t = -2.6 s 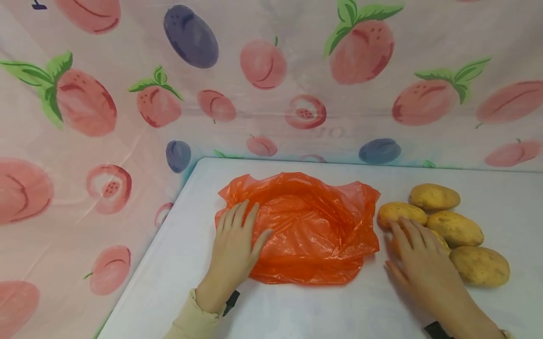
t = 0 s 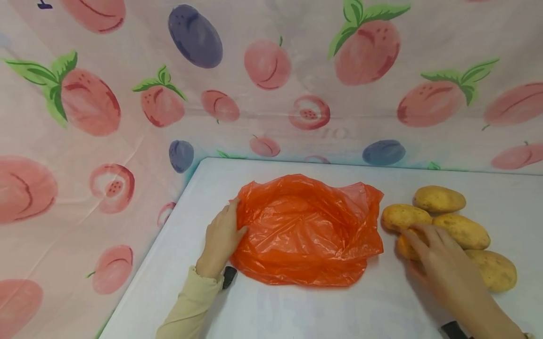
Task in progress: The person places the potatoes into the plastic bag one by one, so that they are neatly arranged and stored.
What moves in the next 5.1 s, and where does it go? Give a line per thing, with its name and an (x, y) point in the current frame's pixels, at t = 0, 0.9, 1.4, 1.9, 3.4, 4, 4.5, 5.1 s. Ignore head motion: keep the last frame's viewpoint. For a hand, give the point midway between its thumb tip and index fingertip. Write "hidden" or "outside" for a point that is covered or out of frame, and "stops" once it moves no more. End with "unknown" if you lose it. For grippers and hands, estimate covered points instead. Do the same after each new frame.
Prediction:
small speckled yellow potato: (419, 246) (419, 237) (413, 226) (402, 215) (347, 199) (324, 197) (309, 197) (296, 202)
right hand: (404, 247) (406, 239) (401, 227) (386, 214) (334, 199) (313, 199) (300, 202) (288, 206)

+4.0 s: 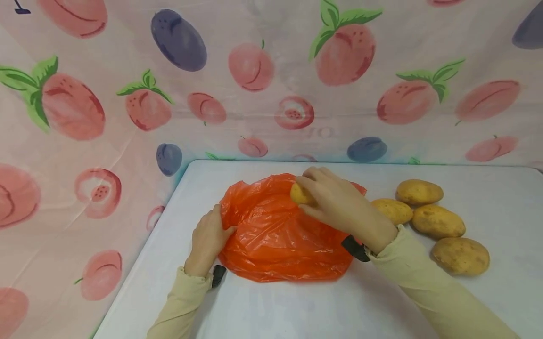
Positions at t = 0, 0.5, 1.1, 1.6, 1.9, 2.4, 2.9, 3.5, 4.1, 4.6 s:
small speckled yellow potato: (307, 193) (295, 194) (283, 200) (279, 198) stops
right hand: (299, 196) (287, 200) (276, 204) (271, 201) (269, 198) (270, 195) (269, 196) (276, 196) (285, 197) (294, 199)

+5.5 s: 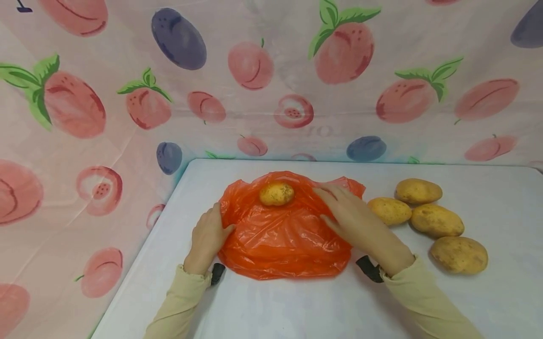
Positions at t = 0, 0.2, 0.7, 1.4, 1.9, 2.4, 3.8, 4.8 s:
smooth yellow potato: (389, 211) (389, 211) (389, 211) (388, 210) (387, 210) (387, 209) (379, 179) (340, 182)
right hand: (318, 204) (325, 204) (344, 202) (364, 201) (372, 208) (374, 211) (371, 183) (331, 184)

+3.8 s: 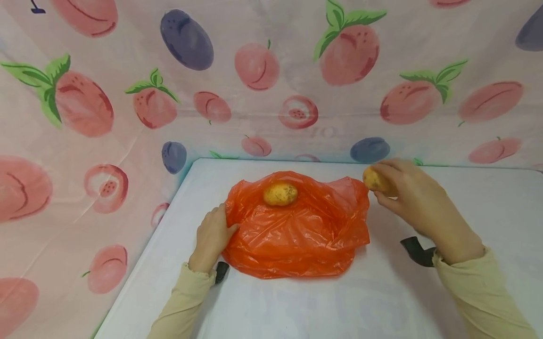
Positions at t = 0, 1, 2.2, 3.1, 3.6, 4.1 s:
smooth yellow potato: (384, 180) (345, 182) (301, 198) (280, 207) (270, 211) (267, 209)
right hand: (375, 183) (335, 184) (293, 201) (271, 210) (261, 214) (258, 212)

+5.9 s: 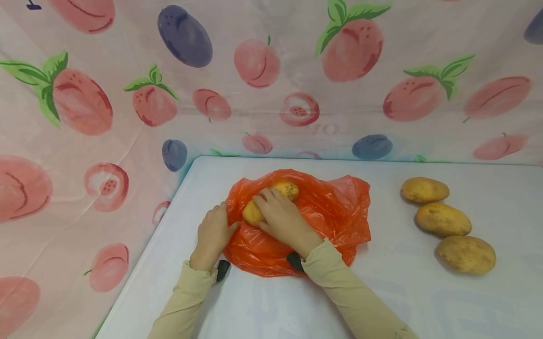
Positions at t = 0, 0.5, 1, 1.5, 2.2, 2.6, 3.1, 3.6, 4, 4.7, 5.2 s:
right hand: (256, 211) (266, 210) (278, 210) (294, 212) (321, 211) (334, 211) (351, 210) (366, 213) (377, 216) (405, 222) (416, 230)

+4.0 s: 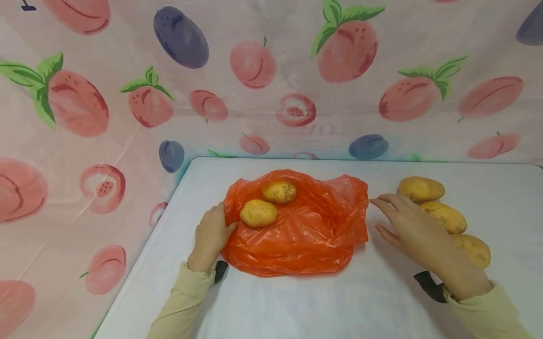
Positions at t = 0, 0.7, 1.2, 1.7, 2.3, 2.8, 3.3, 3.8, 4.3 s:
large brownish potato: (468, 251) (468, 251) (468, 251) (468, 251) (458, 252) (458, 252) (458, 254) (457, 250) (450, 242)
right hand: (374, 215) (401, 221) (412, 229) (432, 238) (441, 247) (443, 253) (445, 254) (442, 249) (432, 243)

